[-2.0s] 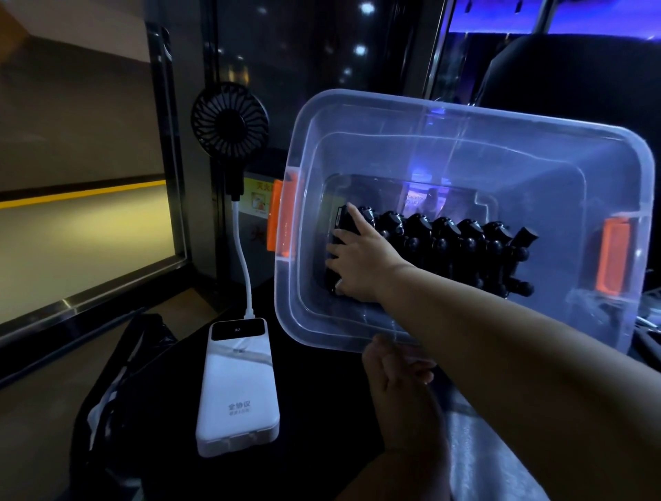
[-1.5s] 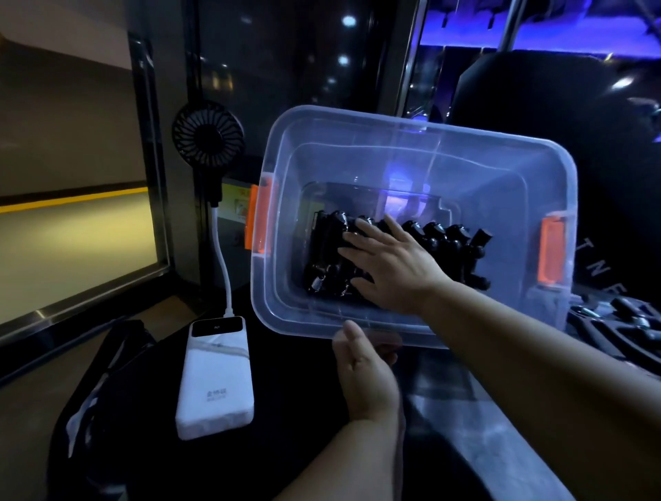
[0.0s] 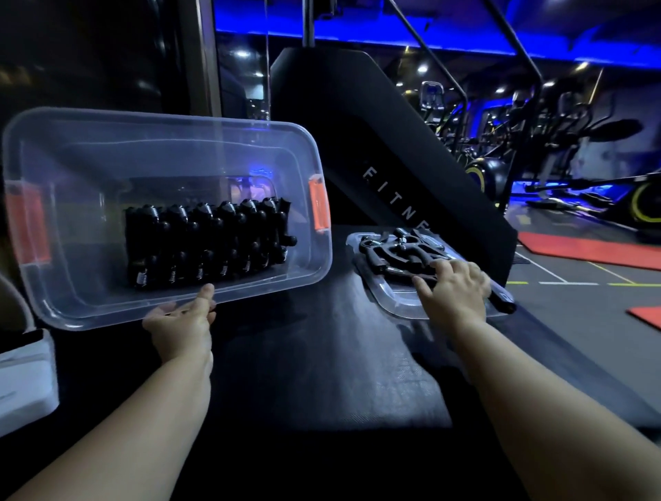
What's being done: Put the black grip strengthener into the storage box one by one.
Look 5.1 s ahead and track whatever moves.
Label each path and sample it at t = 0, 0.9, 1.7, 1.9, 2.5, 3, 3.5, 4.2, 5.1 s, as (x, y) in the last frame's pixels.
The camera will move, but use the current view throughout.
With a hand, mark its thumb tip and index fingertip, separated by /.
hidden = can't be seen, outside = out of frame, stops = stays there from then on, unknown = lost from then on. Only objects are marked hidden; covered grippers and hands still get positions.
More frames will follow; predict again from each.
clear plastic storage box with orange latches: (181, 215) (181, 213) (184, 212) (185, 211) (190, 212) (195, 212) (199, 214) (196, 212) (193, 211)
black grip strengthener: (477, 287) (457, 291) (387, 299) (362, 310) (300, 335) (284, 339) (272, 303) (279, 286) (234, 244)
left hand: (206, 284)/(175, 297) (205, 282)/(174, 296) (206, 282)/(177, 296) (207, 283)/(177, 297) (208, 285)/(177, 299) (185, 285)/(178, 299) (171, 289)/(180, 300) (171, 288)/(182, 299) (152, 302)/(178, 298)
right hand: (416, 276)/(434, 263) (439, 299)/(457, 283) (373, 313)/(386, 274) (361, 332)/(357, 290) (297, 350)/(301, 310) (267, 366)/(270, 304) (262, 293)/(249, 292) (290, 258)/(277, 248) (247, 239)/(234, 198)

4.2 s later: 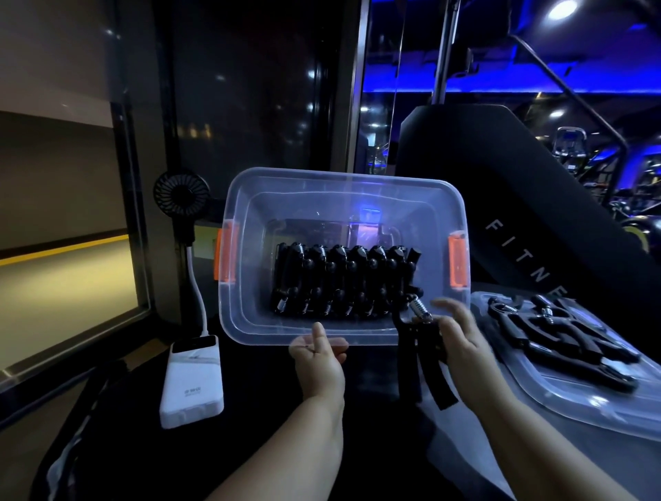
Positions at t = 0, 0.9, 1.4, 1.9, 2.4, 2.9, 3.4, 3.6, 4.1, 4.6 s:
black grip strengthener: (421, 346) (380, 294) (291, 272) hidden hidden hidden (278, 280) stops
left hand: (314, 323)/(319, 335) (297, 333)/(316, 333) (293, 345)/(313, 343) unknown
right hand: (437, 319)/(422, 305) (391, 290)/(388, 252) (294, 270)/(297, 234) unknown

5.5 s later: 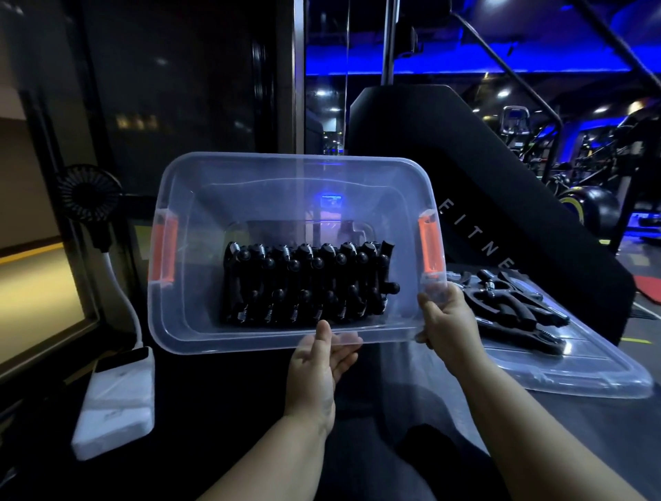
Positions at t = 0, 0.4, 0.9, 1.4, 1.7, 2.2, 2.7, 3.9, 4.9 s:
black grip strengthener: (511, 307) (511, 307) (511, 307) (522, 312) (525, 312) (522, 309) (520, 307) (497, 286) (388, 274)
left hand: (325, 321)/(343, 331) (326, 320)/(340, 332) (326, 319)/(339, 332) (327, 319)/(342, 333) (327, 319)/(342, 332) (327, 319)/(342, 331) (327, 319)/(343, 330) (328, 319)/(342, 333) (315, 330)/(296, 336)
right hand: (419, 294)/(424, 293) (442, 273)/(432, 292) (478, 311)/(488, 303) (477, 311)/(492, 309) (489, 308)/(507, 307) (494, 305)/(525, 306) (506, 314)/(509, 305) (467, 283)/(515, 265) (397, 259)/(386, 279)

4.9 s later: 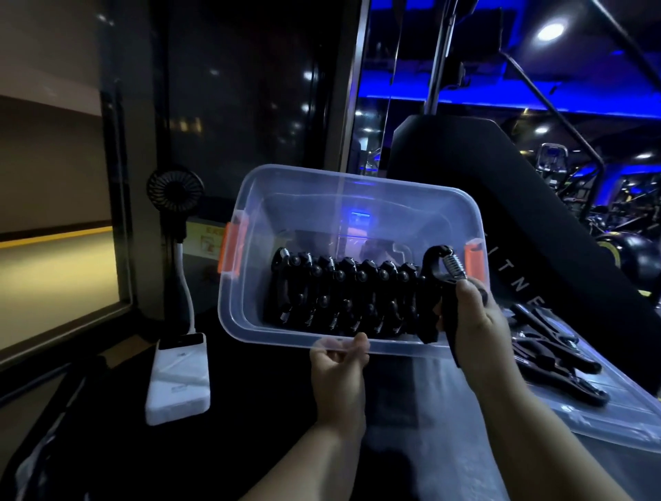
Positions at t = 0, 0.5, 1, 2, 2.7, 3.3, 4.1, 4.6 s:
black grip strengthener: (442, 294) (415, 292) (398, 299) (282, 267) (269, 275) (270, 282) stops
left hand: (362, 338)/(344, 341) (299, 319)/(326, 329) (295, 312)/(305, 323) (256, 309)/(273, 326) (231, 310)/(272, 339) (239, 323)/(273, 345) (240, 327)/(276, 343) (240, 324)/(273, 339)
right hand: (457, 281)/(439, 299) (408, 270)/(423, 306) (376, 293)/(379, 293) (276, 297)/(269, 282) (252, 307)/(257, 268) (251, 304)/(253, 266) (262, 280)/(267, 237) (285, 274)/(295, 231)

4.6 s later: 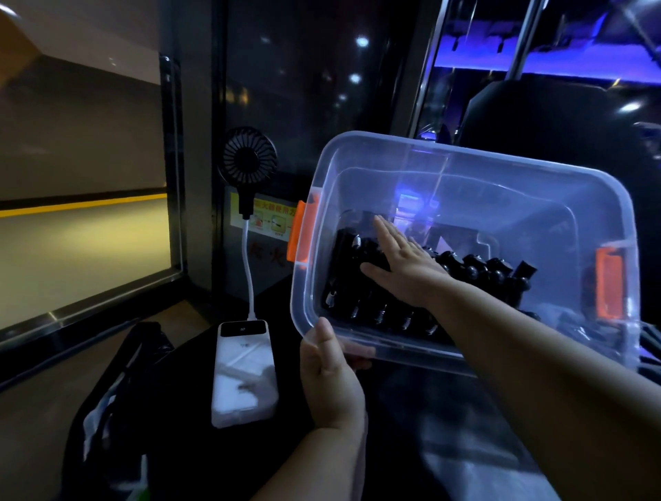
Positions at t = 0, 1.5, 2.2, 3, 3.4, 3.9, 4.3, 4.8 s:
left hand: (316, 322)/(349, 340) (497, 362)/(503, 385) (495, 363)/(500, 384) (495, 364)/(504, 385) (494, 364)/(499, 384) (494, 364)/(500, 385) (494, 363)/(499, 385) (474, 351)/(505, 391)
right hand: (361, 264)/(375, 214) outside (650, 410)/outside (653, 406)/(659, 403) (653, 415)/outside (638, 454)/outside outside outside

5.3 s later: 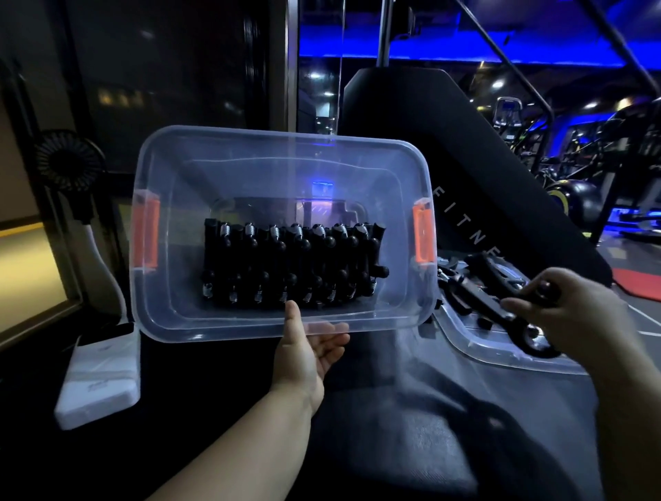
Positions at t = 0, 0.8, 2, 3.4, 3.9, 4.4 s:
black grip strengthener: (506, 310) (346, 216) (329, 220) (338, 222) stops
gray and black grip strengthener: (467, 298) (467, 298) (467, 298) (467, 298) (477, 298) (486, 299)
left hand: (292, 300)/(333, 327) (300, 306)/(298, 324) stops
right hand: (497, 306)/(528, 304) (350, 221)/(344, 204) (328, 215)/(337, 202) (460, 302)/(483, 296) (452, 305)/(490, 306) (477, 320)/(498, 294)

